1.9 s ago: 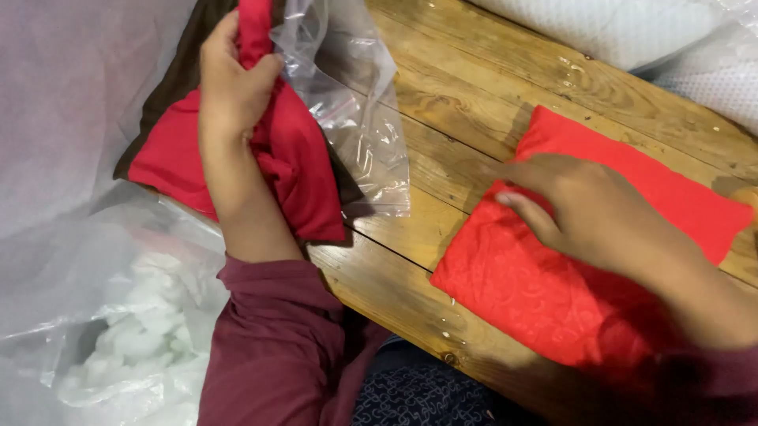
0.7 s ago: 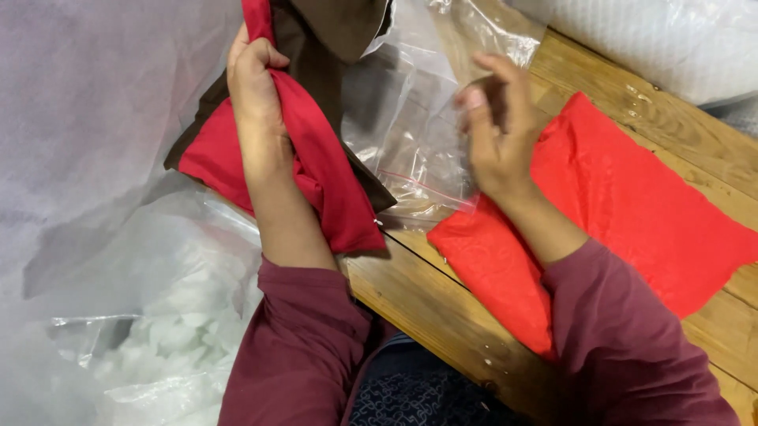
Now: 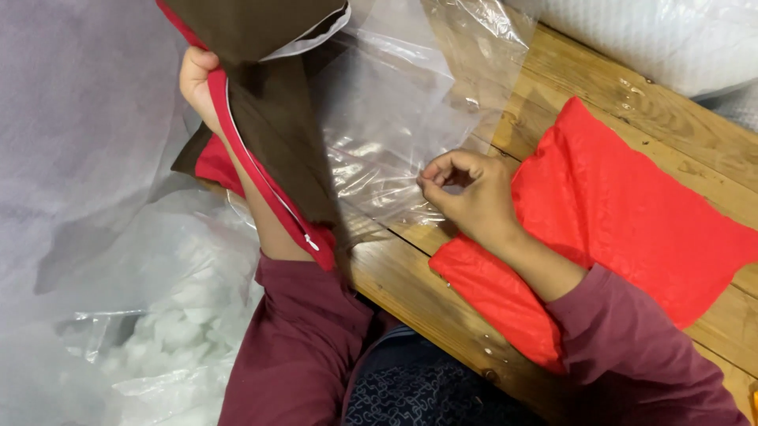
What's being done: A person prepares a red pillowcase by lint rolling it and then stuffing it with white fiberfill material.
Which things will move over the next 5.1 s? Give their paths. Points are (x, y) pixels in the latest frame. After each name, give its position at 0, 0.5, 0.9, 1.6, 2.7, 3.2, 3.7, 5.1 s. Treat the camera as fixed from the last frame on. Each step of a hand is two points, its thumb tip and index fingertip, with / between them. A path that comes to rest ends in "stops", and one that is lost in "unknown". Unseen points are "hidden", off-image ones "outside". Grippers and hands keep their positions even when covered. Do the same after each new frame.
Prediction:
small bright red pillow: (604, 231) (604, 231) (604, 231) (604, 231) (604, 231) (604, 231) outside outside
clear plastic zip bag: (379, 124) (555, 179) (649, 218) (686, 187) (663, 207) (659, 164) (641, 157) (670, 179)
pile of crimson, brown and yellow pillowcases: (267, 112) (305, 116) (331, 123) stops
left hand: (223, 47)/(219, 55) (381, 45)/(382, 19) (513, 319)/(632, 286) (578, 216)/(598, 210) (618, 296)/(626, 292) (589, 199)/(618, 204) (574, 216)/(647, 217) (590, 308)/(694, 297)
right hand: (419, 179)/(424, 182) (717, 122)/(732, 82) outside (657, 364)/(674, 296) (657, 331)/(658, 326) (637, 347)/(705, 260) (717, 347)/(724, 285) (743, 310)/(747, 283)

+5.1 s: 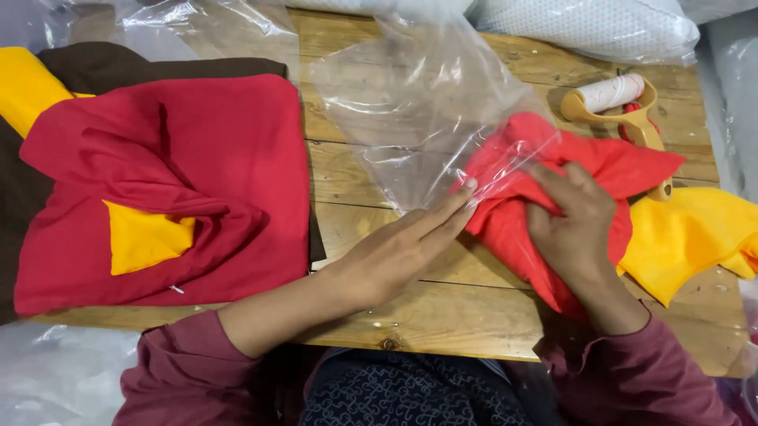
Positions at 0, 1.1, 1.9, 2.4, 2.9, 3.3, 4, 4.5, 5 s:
small bright red pillow: (551, 195) (514, 236) (449, 231) (467, 267) (473, 220) (493, 214) (497, 213) (501, 195) (482, 191)
clear plastic zip bag: (426, 112) (425, 126) (412, 143) (435, 142) (435, 86) (456, 90) (468, 123) (474, 122) (446, 121)
left hand: (421, 250)/(473, 205) (432, 263)/(498, 208) (429, 286)/(512, 271) (460, 250)/(504, 244) (445, 190)/(442, 165) (424, 211)/(446, 148) (446, 218)/(421, 172) (426, 237)/(475, 202) (458, 237)/(485, 206)
right hand: (533, 191)/(521, 169) (554, 220)/(548, 207) (480, 240)/(475, 240) (490, 243)/(496, 170) (499, 209)/(501, 147) (497, 224)/(500, 193) (490, 219)/(505, 217) (511, 193)/(520, 147) (466, 230)/(464, 172)

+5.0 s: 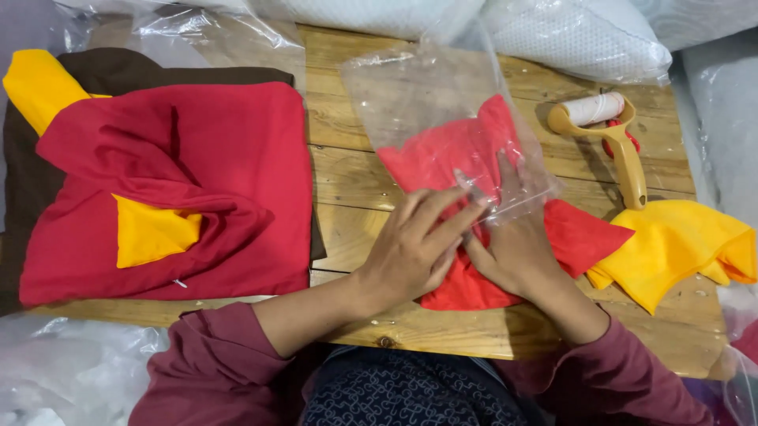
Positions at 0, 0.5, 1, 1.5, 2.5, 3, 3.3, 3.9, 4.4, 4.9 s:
small bright red pillow: (480, 195) (468, 176) (485, 172) (472, 236) (444, 173) (473, 169) (456, 172) (456, 157) (447, 165) (458, 178)
clear plastic zip bag: (448, 130) (431, 117) (522, 124) (463, 185) (448, 185) (475, 183) (459, 192) (457, 183) (449, 186) (458, 197)
left hand: (458, 238)/(484, 208) (518, 185)/(524, 156) (564, 266)/(569, 265) (393, 225)/(455, 219) (450, 260)/(442, 245) (459, 285)/(432, 245) (406, 258)/(336, 190) (475, 232)/(473, 158) (464, 236)/(457, 170) (476, 175)/(472, 110)
right hand: (465, 233)/(463, 178) (464, 214)/(471, 170) (489, 211)/(491, 172) (454, 264)/(467, 194) (391, 176)/(409, 116) (451, 256)/(456, 198) (450, 347)/(432, 280) (466, 216)/(475, 159) (458, 222)/(460, 172) (476, 172)/(478, 120)

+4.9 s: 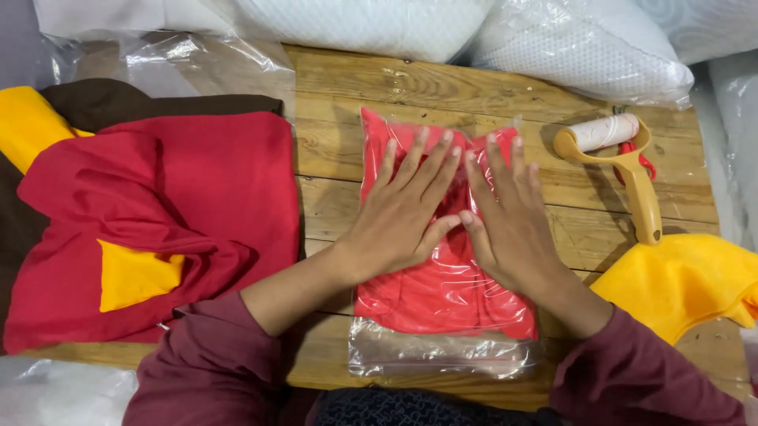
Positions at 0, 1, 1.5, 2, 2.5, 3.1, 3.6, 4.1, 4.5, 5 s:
small bright red pillow: (445, 219) (442, 223) (440, 223) (441, 223) (567, 199) (406, 259) (410, 245) (407, 258) (426, 231) (470, 173)
clear plastic zip bag: (445, 240) (446, 241) (444, 242) (445, 244) (576, 230) (412, 274) (418, 255) (415, 267) (436, 247) (471, 187)
left hand: (465, 218)/(460, 148) (463, 270)/(439, 161) (460, 301)/(446, 189) (460, 296)/(442, 186) (402, 288)/(396, 141) (443, 271)/(432, 181) (433, 278)/(425, 196) (438, 279)/(434, 195) (448, 412)/(488, 359) (419, 275)/(427, 262)
right hand: (466, 212)/(467, 157) (448, 204)/(449, 158) (450, 242)/(448, 188) (511, 222)/(535, 174) (600, 282)/(617, 174) (433, 278)/(427, 210) (424, 282)/(421, 218) (482, 244)/(493, 192) (517, 240)/(523, 204) (580, 228)/(591, 195)

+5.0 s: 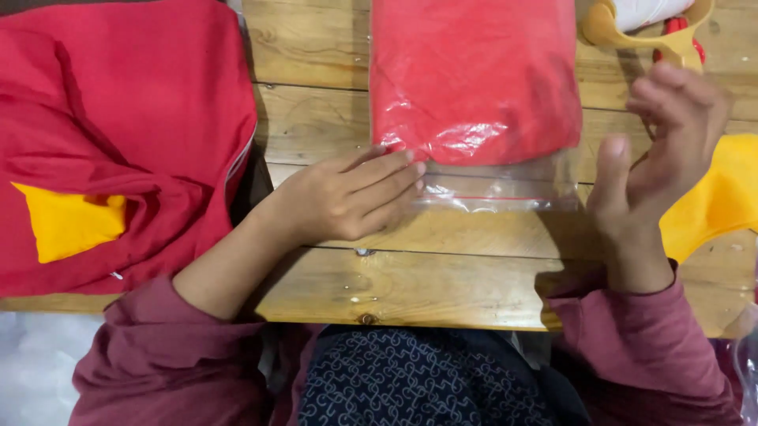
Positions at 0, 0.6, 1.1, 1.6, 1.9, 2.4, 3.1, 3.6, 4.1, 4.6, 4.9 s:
small bright red pillow: (474, 65) (461, 67) (468, 68) (469, 65) (472, 67) (473, 67) (471, 73) (468, 76) (467, 72) (459, 72) (460, 71)
clear plastic zip bag: (474, 85) (461, 81) (468, 78) (470, 74) (473, 75) (474, 81) (473, 87) (468, 91) (467, 87) (459, 83) (459, 85)
left hand: (407, 204)/(417, 188) (373, 164)/(367, 163) (381, 170)/(390, 157) (383, 167)/(386, 152) (383, 159)/(386, 166) (399, 177)/(399, 177) (417, 199)/(418, 193) (426, 205)/(426, 205) (442, 231)/(435, 204) (422, 198)/(414, 197) (426, 205)/(434, 207)
right hand: (620, 134)/(637, 88) (449, 211)/(453, 163) (466, 179)/(465, 168) (483, 180)/(478, 179) (482, 185)/(482, 184) (452, 199)/(459, 196) (447, 206)/(455, 209) (438, 220)/(440, 220) (451, 218)/(446, 218) (459, 205)/(457, 211) (464, 216)/(453, 220)

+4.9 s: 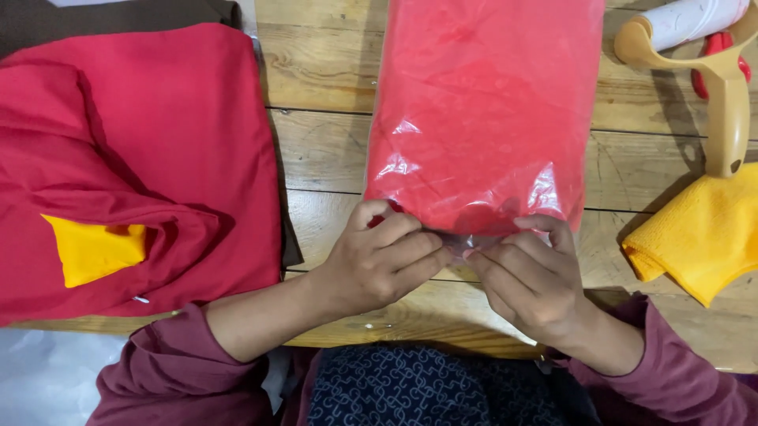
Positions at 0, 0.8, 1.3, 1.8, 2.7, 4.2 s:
small bright red pillow: (483, 106) (474, 103) (466, 103) (463, 103) (471, 149) outside
clear plastic zip bag: (482, 121) (470, 119) (462, 116) (459, 119) (467, 159) outside
left hand: (445, 247)/(454, 248) (450, 247)/(444, 250) (436, 227)/(429, 227) (446, 256)/(450, 261) (446, 373)/(474, 323) (407, 340)/(428, 292)
right hand: (485, 256)/(472, 257) (479, 254)/(478, 257) (492, 250)/(496, 247) (475, 270)/(471, 269) (531, 306)/(518, 299) outside

